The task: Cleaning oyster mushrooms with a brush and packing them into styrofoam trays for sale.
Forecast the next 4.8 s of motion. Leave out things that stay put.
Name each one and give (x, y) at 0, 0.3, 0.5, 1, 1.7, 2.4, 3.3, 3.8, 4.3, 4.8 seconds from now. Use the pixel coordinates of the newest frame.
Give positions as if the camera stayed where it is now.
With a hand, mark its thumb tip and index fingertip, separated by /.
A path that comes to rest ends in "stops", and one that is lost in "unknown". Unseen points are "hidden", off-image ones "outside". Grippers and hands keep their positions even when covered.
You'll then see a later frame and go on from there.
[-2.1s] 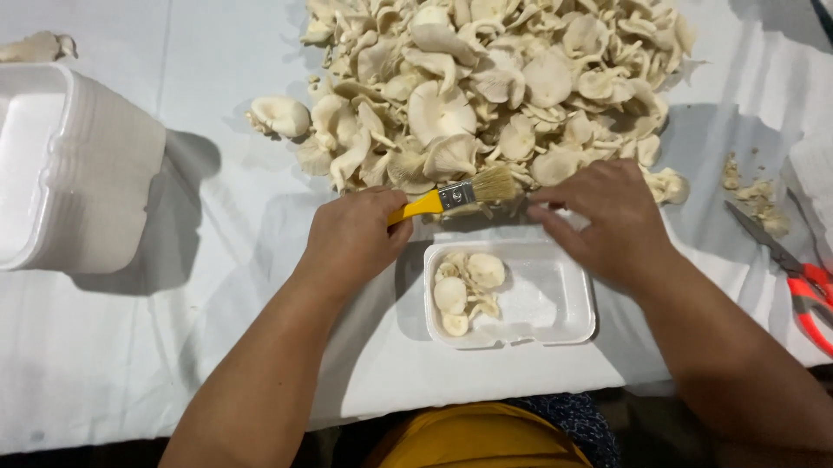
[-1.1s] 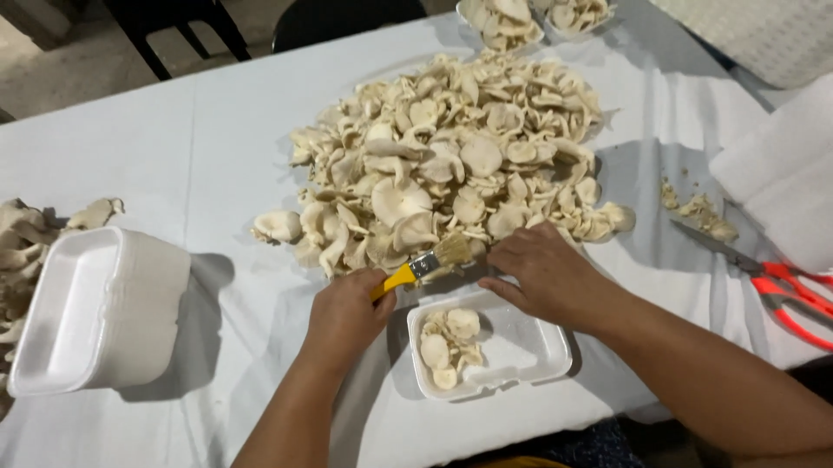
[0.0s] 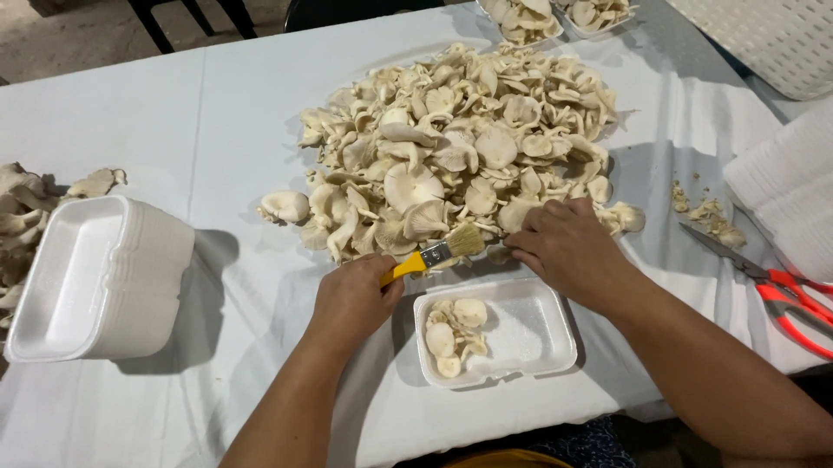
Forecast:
yellow-handled brush: (429, 256) (434, 259) (433, 258) (432, 257) (429, 257) (423, 249) (421, 247) (416, 245) (396, 226) (398, 229)
small round oyster mushroom: hidden hidden (504, 254) (496, 243) (491, 254) (472, 300) (468, 314) stops
left hand: (401, 279)/(397, 280) (402, 283)/(400, 280) (402, 281)/(399, 280) (401, 281)/(398, 280) (400, 284)/(392, 276) (395, 273)/(387, 276) (394, 275)/(385, 278) (393, 274)/(385, 271) (372, 259)/(365, 258) (375, 260)/(371, 263)
right hand: (512, 254)/(517, 246) (512, 254)/(514, 245) (513, 251)/(510, 243) (516, 258)/(507, 255) (513, 269)/(508, 270) (493, 313)/(493, 311) (471, 296)/(460, 281) (517, 209)/(515, 199) (450, 272)/(455, 265) (423, 282)/(442, 269)

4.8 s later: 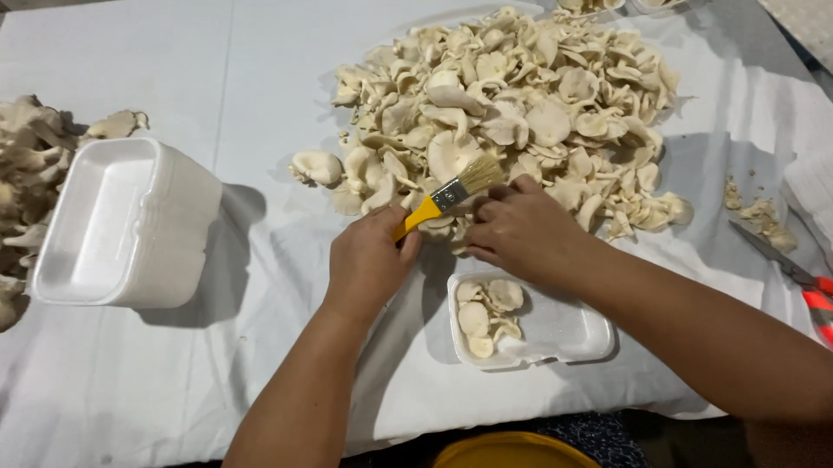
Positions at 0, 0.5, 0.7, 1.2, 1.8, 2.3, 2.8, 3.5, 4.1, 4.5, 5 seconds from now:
yellow-handled brush: (442, 199) (474, 241) (471, 245) (466, 240) (468, 238) (461, 233) (461, 228) (463, 245) stops
tiny oyster mushroom: hidden (540, 234) (540, 235) (539, 229) (538, 228) (540, 224) (540, 223) (534, 234) (522, 310) (512, 327) (513, 326)
left hand: (416, 230)/(411, 232) (440, 260)/(432, 252) (439, 263)/(431, 256) (435, 263)/(427, 257) (437, 259)/(429, 251) (430, 259)/(424, 253) (429, 258)/(422, 256) (428, 270)/(419, 268) (426, 272)/(418, 269) (428, 271)/(420, 269) (425, 272)/(416, 277)
right hand: (463, 257)/(482, 245) (546, 244)/(550, 238) (546, 238)/(551, 231) (550, 236)/(552, 231) (551, 231)/(549, 225) (562, 230)/(554, 221) (561, 228)/(556, 218) (555, 238)/(548, 228) (538, 311)/(536, 309) (531, 325)/(524, 322) (526, 319)/(525, 318)

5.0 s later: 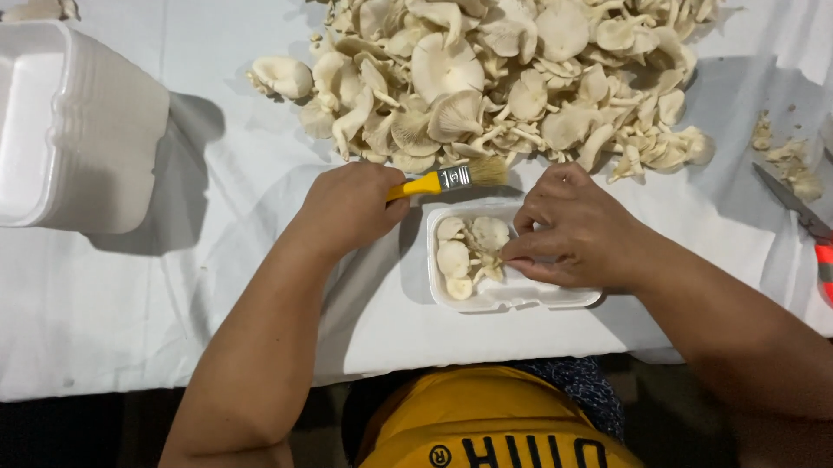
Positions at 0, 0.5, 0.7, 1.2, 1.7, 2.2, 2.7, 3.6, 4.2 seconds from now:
yellow-handled brush: (446, 179) (447, 178) (446, 178) (445, 177) (446, 176) (445, 175) (445, 176) (460, 167) (452, 174)
fan-shaped oyster mushroom: hidden hidden hidden hidden hidden hidden (534, 124) (524, 156) (530, 160)
left hand: (402, 202)/(392, 208) (401, 201)/(386, 211) (404, 201)/(391, 209) (403, 203)/(394, 201) (405, 200)/(393, 203) (404, 199)/(392, 202) (404, 199)/(394, 203) (421, 191)/(413, 189) (411, 200)/(402, 198)
right hand: (506, 258)/(506, 256) (587, 127)/(590, 124) (573, 142)/(578, 131) (538, 158)/(535, 142) (537, 158)/(529, 147) (537, 156)/(530, 146) (574, 139)/(564, 128) (551, 167)/(557, 159) (561, 168)/(568, 164)

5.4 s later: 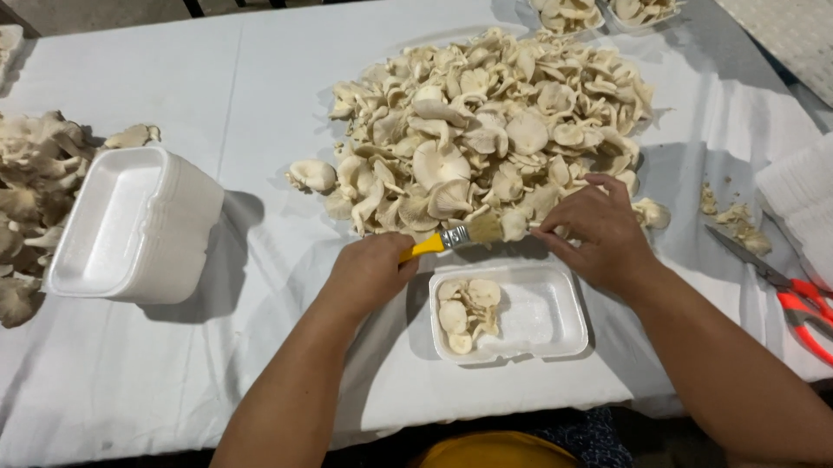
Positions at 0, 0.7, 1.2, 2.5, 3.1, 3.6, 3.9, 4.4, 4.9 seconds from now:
fan-shaped oyster mushroom: (514, 225) (493, 284) (467, 332) stops
right hand: (537, 235)/(542, 230) (520, 293)/(527, 291) (497, 331)/(495, 330) (541, 203)/(533, 193) (534, 208)/(536, 200) (570, 193)/(571, 186) (568, 195)/(564, 184) (577, 196)/(559, 186) (560, 206)/(552, 193)

